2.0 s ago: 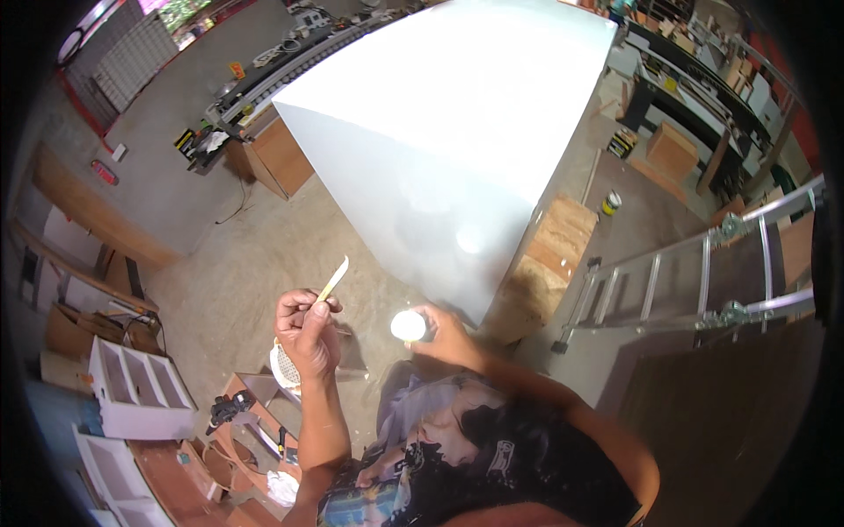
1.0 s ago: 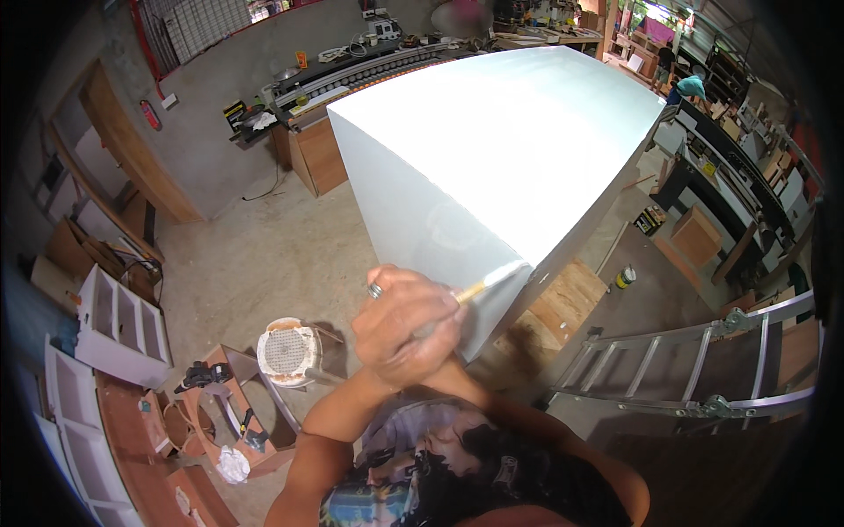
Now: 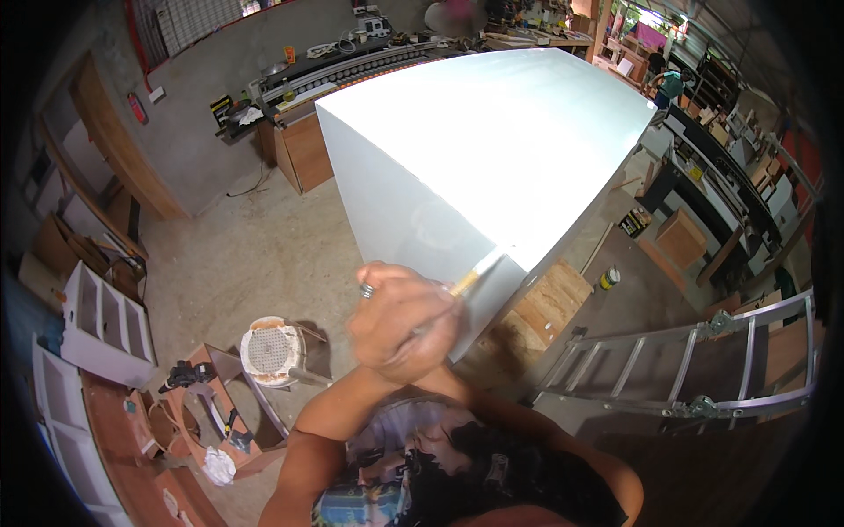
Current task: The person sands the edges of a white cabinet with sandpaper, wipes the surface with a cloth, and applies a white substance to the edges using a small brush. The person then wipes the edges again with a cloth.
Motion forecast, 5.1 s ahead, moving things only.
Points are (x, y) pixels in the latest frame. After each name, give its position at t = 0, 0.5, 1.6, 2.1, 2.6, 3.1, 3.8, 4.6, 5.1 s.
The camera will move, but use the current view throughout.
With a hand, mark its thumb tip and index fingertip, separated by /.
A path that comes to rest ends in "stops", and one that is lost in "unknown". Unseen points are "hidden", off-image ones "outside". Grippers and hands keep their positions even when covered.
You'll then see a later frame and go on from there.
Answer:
small wooden-handled paintbrush: (471, 278) (438, 261) (346, 178) (334, 165) (341, 164) (337, 156) (304, 132) (297, 145) (323, 267)
small green plastic cup of white paint: hidden hidden (373, 331) (370, 322) (366, 317) (365, 309) (359, 301) (352, 289) (350, 289)
left hand: (451, 301)/(445, 302) (425, 273)/(416, 261) (349, 205)/(335, 192) (334, 184)/(325, 177) (328, 175)/(323, 167) (326, 165)/(321, 158) (299, 143)/(294, 138) (282, 160)/(282, 153) (313, 258)/(314, 254)
right hand: (390, 377)/(394, 347) (388, 372)/(392, 343) (371, 348)/(374, 320) (366, 338)/(372, 311) (360, 333)/(369, 305) (359, 326)/(369, 297) (350, 317)/(364, 291) (346, 304)/(356, 279) (338, 303)/(360, 280)

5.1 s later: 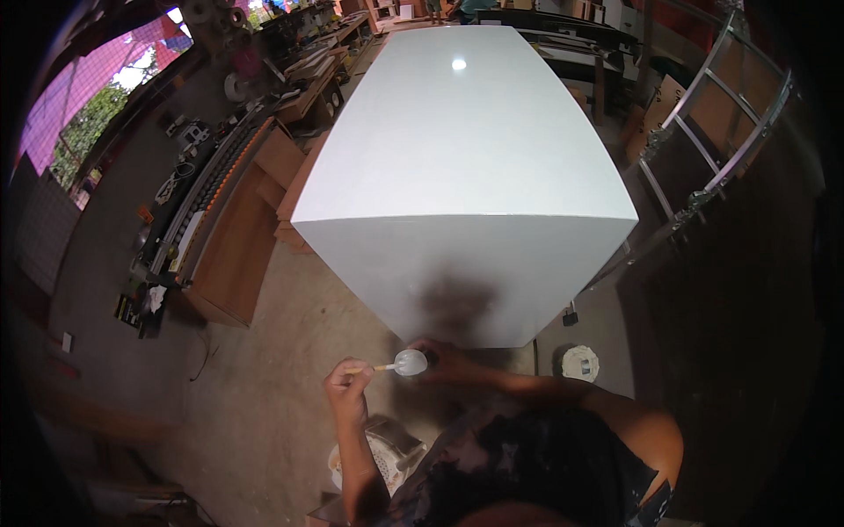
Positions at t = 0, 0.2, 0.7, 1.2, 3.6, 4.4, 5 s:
small wooden-handled paintbrush: (382, 368) (405, 375) (488, 434) (509, 461) (514, 296) (613, 161) (624, 172)
small green plastic cup of white paint: (410, 362) (427, 370) (497, 424) (511, 455) (574, 387) (540, 407) (536, 402)
left hand: (367, 369)/(364, 366) (391, 371)/(388, 369) (490, 438)/(482, 432) (514, 460)/(506, 457) (482, 307)/(488, 294) (604, 153)/(617, 147) (613, 154)/(629, 157)
right hand: (413, 382)/(409, 349) (428, 390)/(424, 357) (497, 444)/(503, 411) (503, 472)/(513, 441) (556, 399)/(586, 377) (524, 419)/(552, 398) (521, 414)/(548, 394)

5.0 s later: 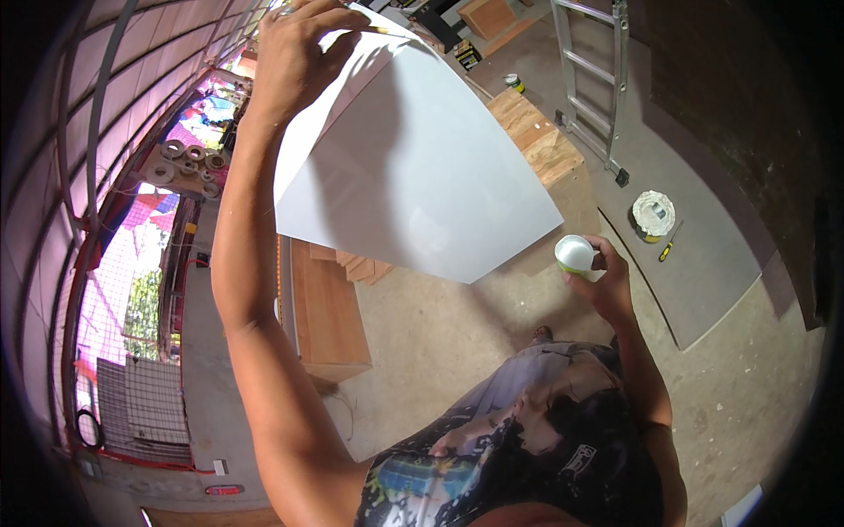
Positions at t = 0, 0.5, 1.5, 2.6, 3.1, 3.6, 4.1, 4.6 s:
small wooden-handled paintbrush: (380, 30) (378, 31) (360, 53) (326, 91) (316, 102) (308, 115) (298, 128) (287, 142)
small green plastic cup of white paint: (574, 256) (565, 256) (553, 251) (546, 257) (544, 260) (543, 258) (535, 261) (531, 264)
left hand: (358, 33)/(368, 22) (361, 35)/(367, 21) (335, 58)/(342, 44) (305, 92)/(313, 80) (296, 103)/(301, 94) (288, 115)/(294, 106) (279, 128)/(286, 118) (266, 144)/(274, 134)
right hand: (567, 277)/(580, 241) (560, 277)/(573, 241) (548, 273)/(559, 237) (541, 279)/(549, 243) (539, 280)/(548, 244) (537, 278)/(547, 242) (530, 282)/(538, 246) (526, 285)/(533, 249)

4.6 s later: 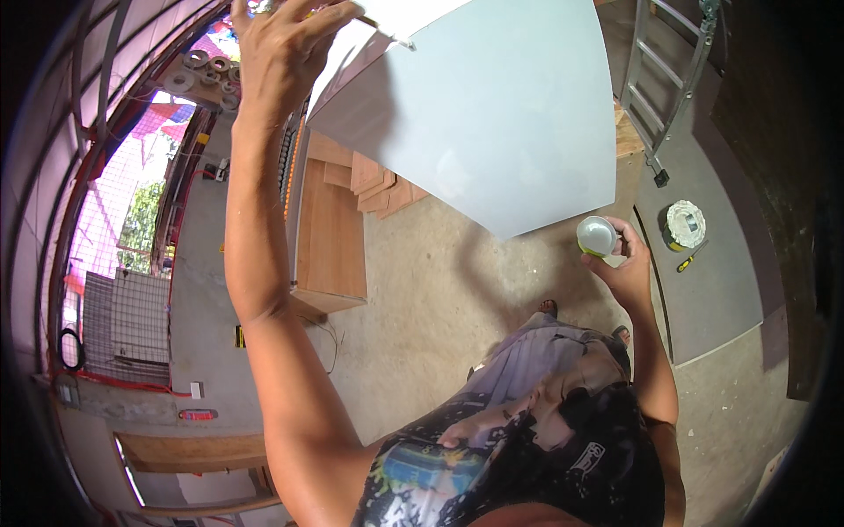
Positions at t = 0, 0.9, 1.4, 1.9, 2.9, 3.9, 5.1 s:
small wooden-handled paintbrush: (371, 22) (510, 159) (588, 204) (632, 235) (625, 233) (627, 225) (676, 188)
small green plastic cup of white paint: (596, 237) (592, 230) (625, 244) (643, 253) (640, 254) (641, 242) (687, 204)
left hand: (341, 20)/(358, 8) (468, 165)/(494, 148) (616, 159)/(622, 145) outside outside (503, 210)/(499, 206) (628, 234)/(627, 229)
right hand: (586, 257)/(601, 221) (581, 254)/(597, 216) (613, 266)/(632, 228) (633, 274)/(650, 237) (628, 274)/(642, 238) (632, 261)/(647, 225) (677, 222)/(689, 191)

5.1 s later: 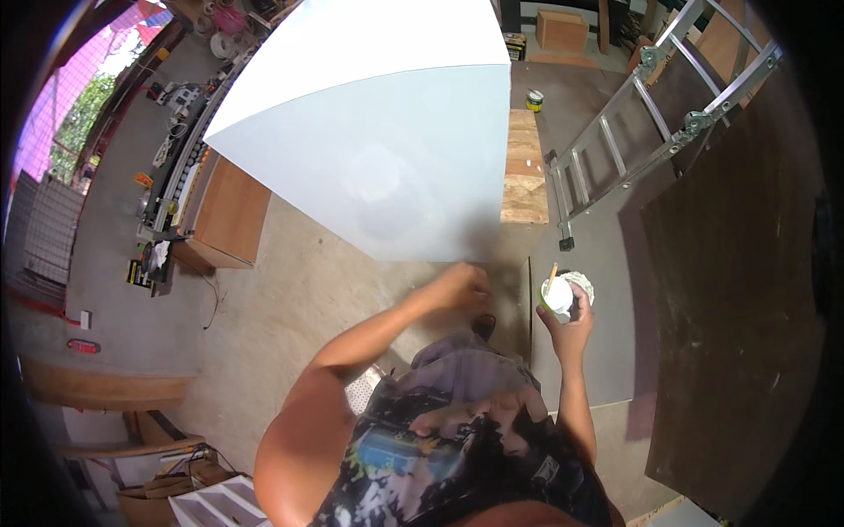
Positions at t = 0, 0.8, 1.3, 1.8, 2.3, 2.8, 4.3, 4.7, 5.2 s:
small wooden-handled paintbrush: (551, 278) (530, 326) (513, 330) (502, 325) (486, 316) (480, 314) (371, 401) (362, 416) (365, 409)
small green plastic cup of white paint: (557, 296) (536, 337) (519, 344) (508, 338) (494, 330) (488, 329) (382, 411) (373, 424) (367, 436)
crumpled white cloth: hidden hidden hidden hidden hidden hidden (416, 516) (425, 515) (382, 452)
left hand: (487, 301)/(488, 296) (487, 60)/(487, 46) (482, 47)/(479, 32) (443, 52)/(436, 36) (327, 71)/(330, 60) (241, 109)/(233, 107) (427, 505)/(430, 508) (425, 511)/(426, 514) (379, 463)/(376, 464)
right hand: (539, 309)/(565, 285) (524, 353)/(543, 325) (509, 359)/(529, 332) (498, 353)/(517, 326) (484, 346)/(502, 319) (477, 345)/(497, 316) (385, 422)/(379, 400) (381, 435)/(371, 417) (369, 448)/(362, 426)

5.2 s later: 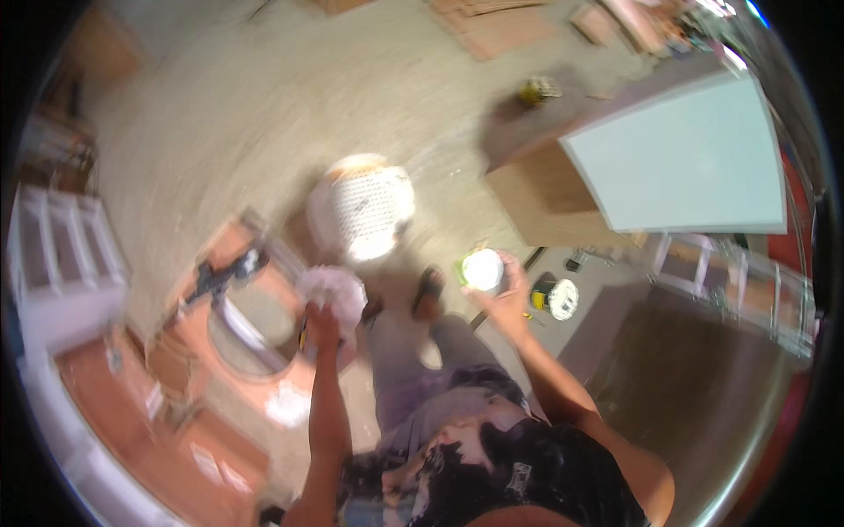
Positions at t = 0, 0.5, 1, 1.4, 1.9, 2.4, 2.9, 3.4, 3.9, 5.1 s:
small wooden-handled paintbrush: (507, 239) (568, 237) (628, 237) (661, 226) (671, 176) (662, 159) (654, 146) (634, 112) (730, 36) (771, 116)
small green plastic cup of white paint: (481, 270) (544, 268) (609, 250) (640, 237) (649, 194) (649, 180) (650, 181) (638, 141) (639, 139) (626, 154)
crumpled white cloth: (332, 292) (377, 193) (391, 185) (391, 185) (391, 185) hidden hidden hidden hidden hidden
left hand: (326, 304)/(317, 303) (409, 210)/(407, 210) (630, 249)/(632, 237) (663, 230)/(659, 224) (672, 183)/(674, 180) (659, 159)/(662, 155) (657, 134)/(652, 132) (640, 97)/(630, 94) (723, 31)/(723, 23) (773, 102)/(776, 114)
right hand: (463, 286)/(486, 254) (530, 285)/(552, 258) (600, 263)/(614, 237) (631, 251)/(646, 231) (641, 198)/(654, 191) (641, 181)/(654, 181) (643, 184)/(655, 182) (629, 140)/(645, 147) (629, 133)/(644, 145) (614, 149)/(633, 159)

